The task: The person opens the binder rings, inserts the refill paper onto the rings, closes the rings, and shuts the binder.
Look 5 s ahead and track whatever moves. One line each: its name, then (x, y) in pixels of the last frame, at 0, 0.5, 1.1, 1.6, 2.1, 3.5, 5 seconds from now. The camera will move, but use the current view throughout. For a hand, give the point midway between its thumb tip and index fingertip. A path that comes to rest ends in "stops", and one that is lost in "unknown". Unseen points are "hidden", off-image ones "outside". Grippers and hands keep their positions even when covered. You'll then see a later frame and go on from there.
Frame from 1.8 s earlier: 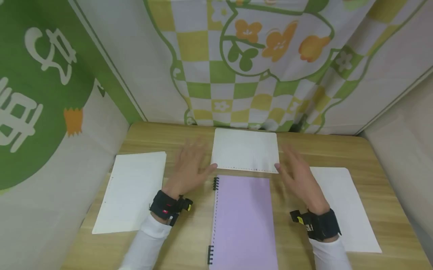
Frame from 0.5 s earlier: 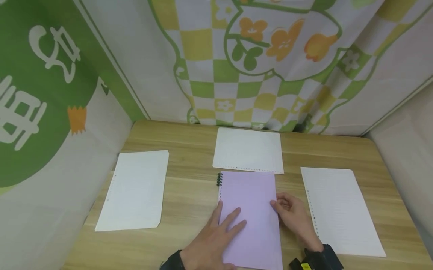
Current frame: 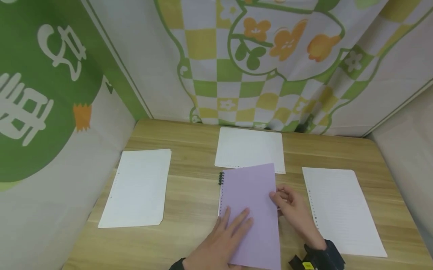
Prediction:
purple ring binder: (248, 216) (246, 216) (231, 215) (224, 212) (226, 214) stops
left hand: (245, 240) (232, 237) (192, 218) (168, 210) (165, 218) (223, 171) (222, 184)
right hand: (264, 191) (256, 194) (252, 202) (257, 202) (260, 203) (225, 173) (225, 184)

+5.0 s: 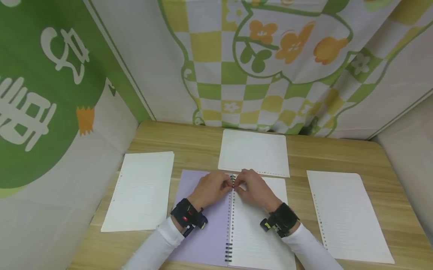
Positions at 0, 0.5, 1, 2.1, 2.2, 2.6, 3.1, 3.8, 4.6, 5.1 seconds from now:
left hand: (226, 187) (226, 187) (223, 187) (223, 227) (222, 235) (222, 241) (222, 241) (223, 260) (223, 260) (218, 258)
right hand: (228, 187) (229, 187) (228, 187) (231, 222) (229, 231) (225, 244) (225, 244) (224, 260) stops

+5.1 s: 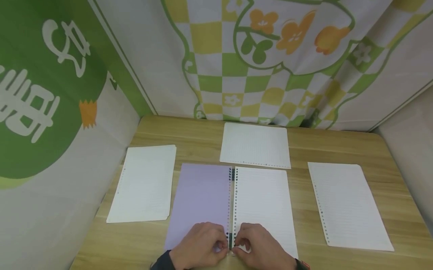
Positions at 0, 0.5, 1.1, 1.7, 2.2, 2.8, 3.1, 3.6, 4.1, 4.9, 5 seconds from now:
white punched refill sheet: (350, 205) (350, 205) (350, 205) (350, 205) (350, 205) (342, 208) (339, 208) (338, 209) (330, 210) (297, 212) (293, 212)
left hand: (220, 248) (221, 248) (257, 214) (305, 212) (316, 222) (306, 226) (303, 226) (298, 205) (289, 197) (260, 198) (256, 198)
right hand: (228, 247) (230, 247) (273, 203) (330, 191) (356, 194) (359, 201) (356, 203) (353, 207) (343, 210) (313, 205) (309, 204)

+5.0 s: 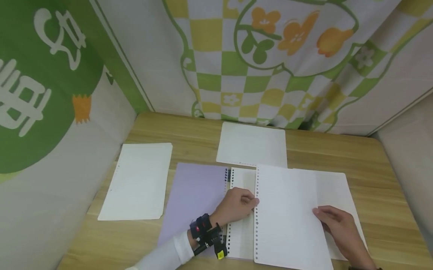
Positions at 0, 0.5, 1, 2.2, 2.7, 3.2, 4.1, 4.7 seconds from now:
white punched refill sheet: (290, 216) (272, 215) (262, 214) (261, 214) stops
left hand: (252, 200) (230, 194) (229, 186) (230, 215) (230, 225) (230, 231) (275, 213) (294, 233)
right hand: (305, 207) (288, 205) (278, 203) (277, 204) (277, 204) (277, 206) (327, 200) (344, 203)

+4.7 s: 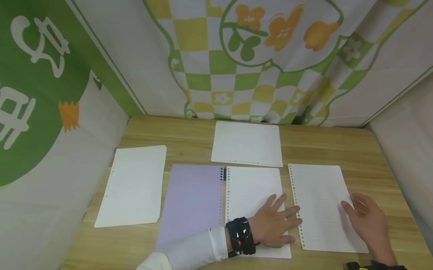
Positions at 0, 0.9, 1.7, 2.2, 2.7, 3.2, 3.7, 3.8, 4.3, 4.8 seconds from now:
white punched refill sheet: (326, 208) (327, 207) (328, 209) (306, 210) (285, 211) (262, 211) (258, 211) stops
left hand: (291, 228) (290, 228) (290, 221) (272, 199) (248, 197) (227, 196) (223, 187) (224, 185) (226, 186) (227, 206)
right hand: (339, 195) (348, 198) (351, 204) unknown

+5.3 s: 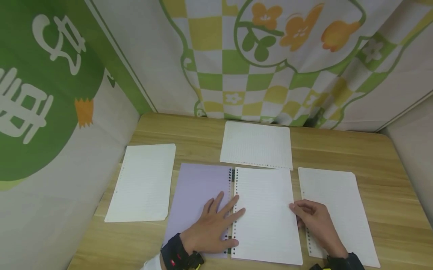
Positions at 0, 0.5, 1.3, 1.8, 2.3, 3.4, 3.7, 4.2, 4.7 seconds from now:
white punched refill sheet: (336, 215) (336, 215) (336, 215) (336, 215) (339, 215) (333, 215) (314, 215) (287, 215) (270, 214)
right hand: (282, 203) (287, 204) (318, 197) (354, 201) (361, 205) (342, 209) (325, 207) (300, 203) (285, 202)

